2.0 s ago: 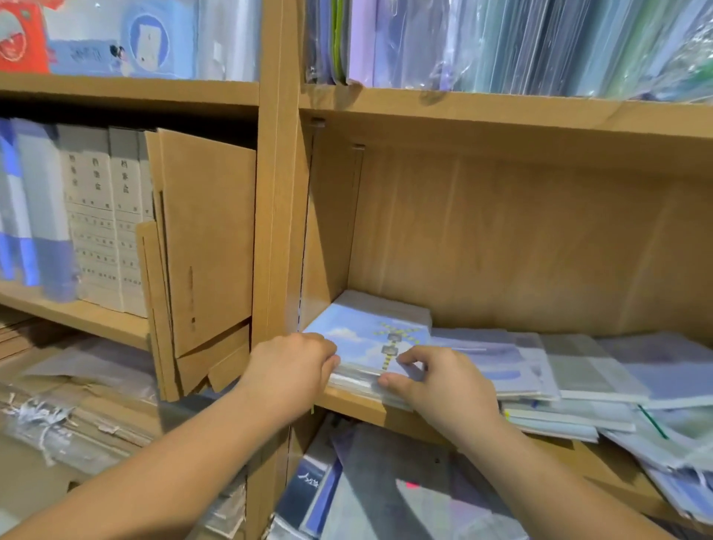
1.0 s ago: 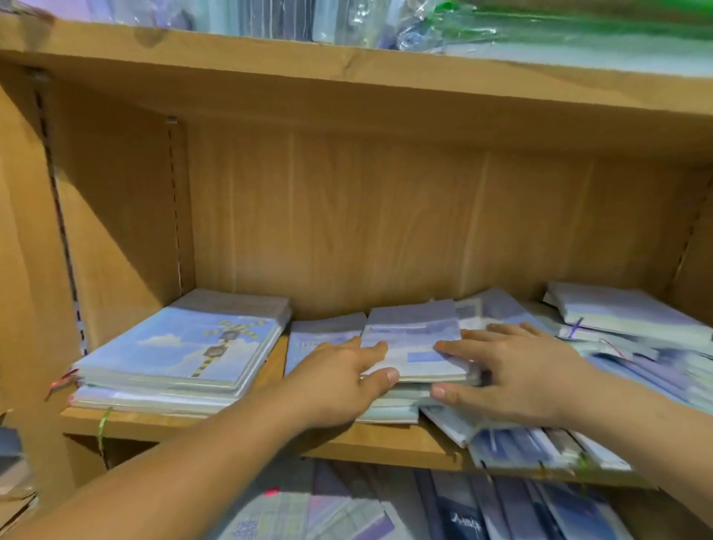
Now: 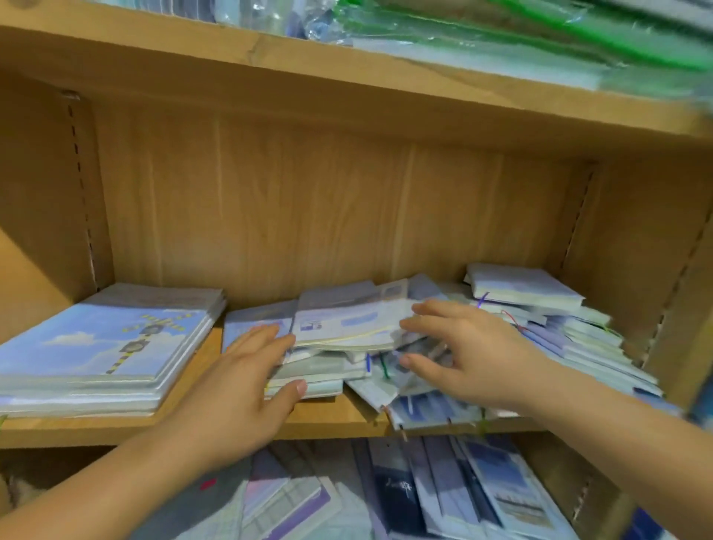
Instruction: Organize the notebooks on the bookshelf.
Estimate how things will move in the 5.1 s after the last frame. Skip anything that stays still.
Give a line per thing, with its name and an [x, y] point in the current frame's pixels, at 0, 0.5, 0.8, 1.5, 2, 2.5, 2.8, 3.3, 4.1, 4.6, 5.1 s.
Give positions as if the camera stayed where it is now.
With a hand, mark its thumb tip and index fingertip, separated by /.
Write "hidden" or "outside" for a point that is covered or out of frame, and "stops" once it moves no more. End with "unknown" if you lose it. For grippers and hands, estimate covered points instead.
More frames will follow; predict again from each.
snow-scene notebook with green ribbon: hidden [564, 410] [573, 410] [560, 437] [555, 464] outside [497, 363] [421, 304] [401, 316] stops
bunch of blue Ferris wheel notebooks: hidden [506, 356] [506, 356] [506, 356] [506, 356] [506, 356] [506, 356] [506, 356] [517, 360] [504, 367] [489, 339]
left hand: [306, 381]/[296, 331] [551, 440]/[527, 396] [512, 450]/[525, 424] [468, 446]/[471, 424] [491, 456]/[502, 464] outside [430, 384]/[447, 389] [452, 335]/[453, 325] [533, 336]/[525, 345] [485, 351]/[486, 373] [470, 373]/[475, 344]
right hand: [402, 355]/[400, 321] [610, 431]/[591, 352] [607, 431]/[587, 356] [578, 395]/[577, 346] [538, 394]/[530, 357] [558, 403]/[543, 374] [572, 349]/[550, 345] [570, 367]/[552, 338] [603, 370]/[565, 344] [564, 407]/[546, 345] [543, 357]/[533, 341]

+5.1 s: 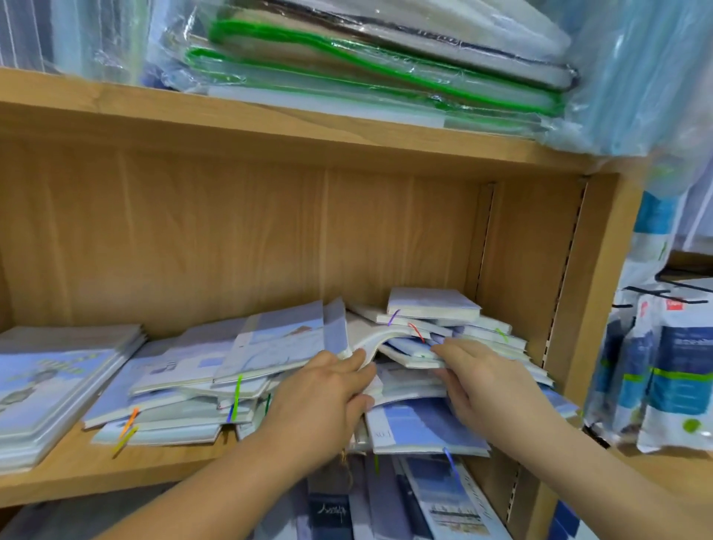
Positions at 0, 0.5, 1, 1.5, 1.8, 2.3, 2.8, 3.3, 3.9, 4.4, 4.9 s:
bunch of blue Ferris wheel notebooks: [414, 352] [432, 367] [480, 378] [482, 381] [459, 406] [446, 386] [434, 386] [462, 438] [365, 452] [37, 398] [35, 362]
left hand: [372, 390]/[381, 361] [399, 395]/[401, 341] [420, 371]/[452, 355] [415, 391]/[459, 368] [408, 463]/[414, 393] [324, 450]/[325, 433] [330, 418]/[336, 394] [441, 475]/[444, 461] outside/[280, 501] outside outside
right hand: [438, 368]/[433, 353] [458, 414]/[458, 363] [520, 441]/[503, 371] [504, 420]/[510, 340] [517, 513]/[494, 394] [447, 465]/[413, 402] [494, 463]/[442, 394] [545, 470]/[534, 433] outside/[428, 434] [28, 444]/[62, 362] outside/[63, 363]

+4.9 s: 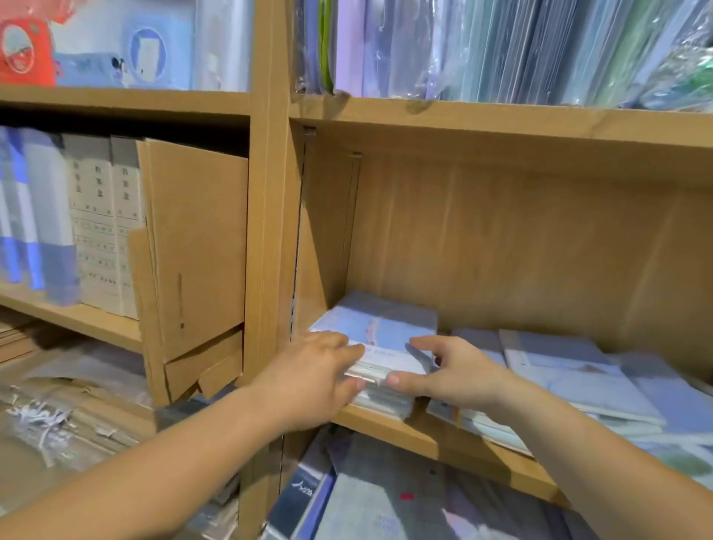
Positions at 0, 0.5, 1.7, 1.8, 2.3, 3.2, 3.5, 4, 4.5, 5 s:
snow-scene notebook with green ribbon: [574, 373] [559, 354] [670, 368] [670, 368] [654, 368] [645, 377] stops
bunch of blue Ferris wheel notebooks: [377, 331] [350, 326] stops
lavender notebook with small picture: [479, 343] [478, 361] [542, 366] [546, 366] [564, 377] stops
left hand: [364, 378]/[361, 350] [412, 367]/[374, 375] [478, 420]/[436, 403] [468, 412]/[436, 400] [487, 406]/[455, 400] [559, 449]/[527, 385] outside/[677, 479] outside outside outside
right hand: [387, 378]/[410, 340] [500, 393]/[499, 366] [537, 402]/[518, 366] [541, 391]/[525, 362] [649, 419]/[629, 374] [701, 451]/[658, 379] outside outside outside outside

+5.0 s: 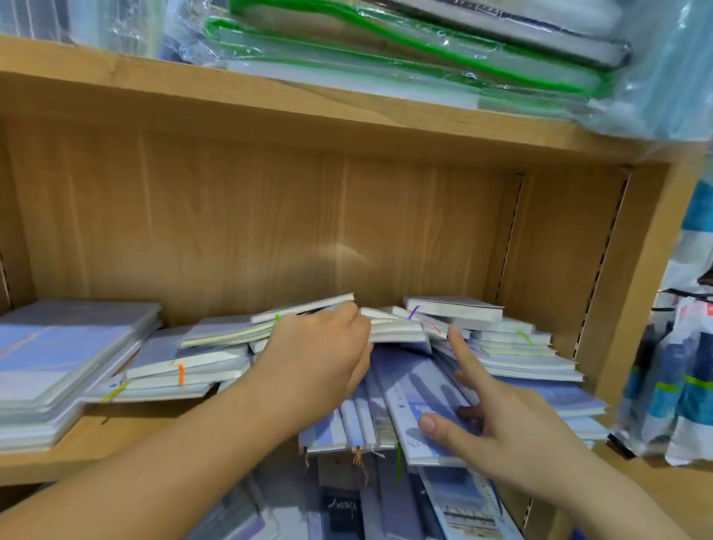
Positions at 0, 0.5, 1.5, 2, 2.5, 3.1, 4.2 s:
bunch of Butterfly notebooks: [390, 331] [404, 416] [391, 438] [411, 411] [413, 408] [382, 355] [443, 389]
left hand: [365, 353]/[351, 348] [339, 459]/[342, 422] [300, 430]/[296, 436] [341, 424]/[341, 420] [367, 430]/[382, 427] [336, 459]/[328, 384] [388, 382]/[398, 391]
right hand: [422, 425]/[457, 321] [457, 474]/[415, 398] [447, 507]/[430, 446] [497, 473]/[467, 409] [474, 444]/[470, 405] [421, 365]/[412, 344] [433, 527]/[441, 438]

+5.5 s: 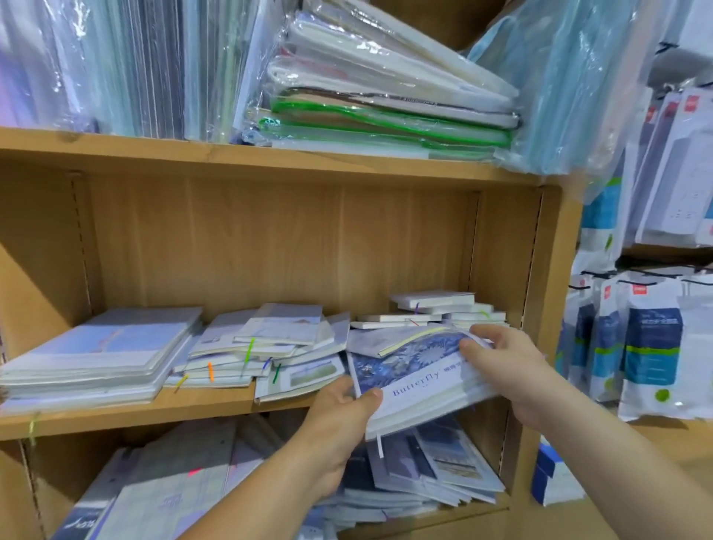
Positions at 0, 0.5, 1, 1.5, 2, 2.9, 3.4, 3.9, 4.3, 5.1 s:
bunch of Butterfly notebooks: [418, 373] [452, 353] [551, 388] [357, 348] [191, 312] [132, 331] stops
lavender notebook with small picture: [223, 333] [223, 333] [223, 333] [223, 333] [223, 331] [224, 328] [244, 332] [246, 331] [253, 337] [253, 337]
left hand: [382, 391]/[371, 383] [400, 365]/[409, 373] [502, 425]/[489, 379] [260, 391]/[269, 345] [22, 314]/[47, 307] [204, 369]/[191, 357] [220, 380]/[234, 361] [221, 370]/[222, 348] [222, 385]/[220, 354] [405, 385]/[378, 386]
right hand: [458, 341]/[469, 330] [498, 281]/[500, 265] [682, 405]/[693, 375] [366, 393]/[391, 359] [152, 312]/[165, 296] [222, 366]/[225, 341] [235, 340]/[258, 345] [241, 348]/[236, 352] [248, 359]/[245, 343] [440, 386]/[426, 358]

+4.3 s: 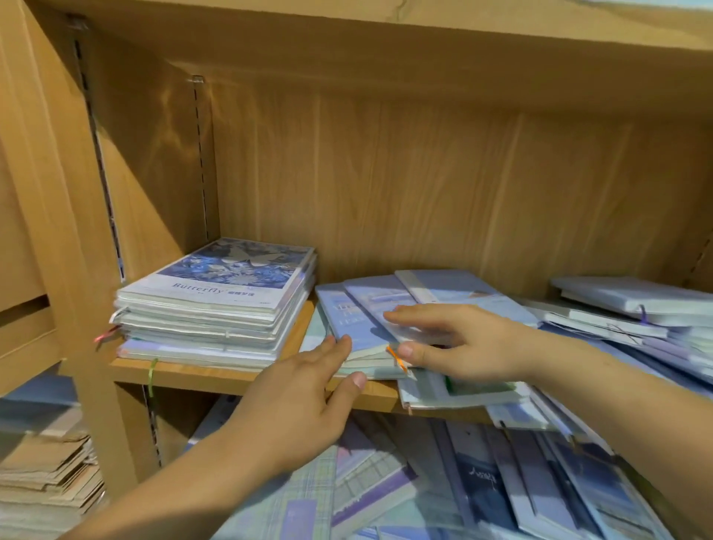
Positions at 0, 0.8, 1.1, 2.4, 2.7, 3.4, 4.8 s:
small lilac notebooks: hidden outside outside [691, 356] [689, 333] outside [709, 371]
left hand: [361, 374]/[353, 328] [666, 447]/[594, 427] [624, 400]/[561, 400] outside/[665, 398] [611, 324]/[637, 318] outside [701, 367]/[650, 399]
right hand: [400, 348]/[385, 319] outside/[682, 399] outside outside outside outside outside

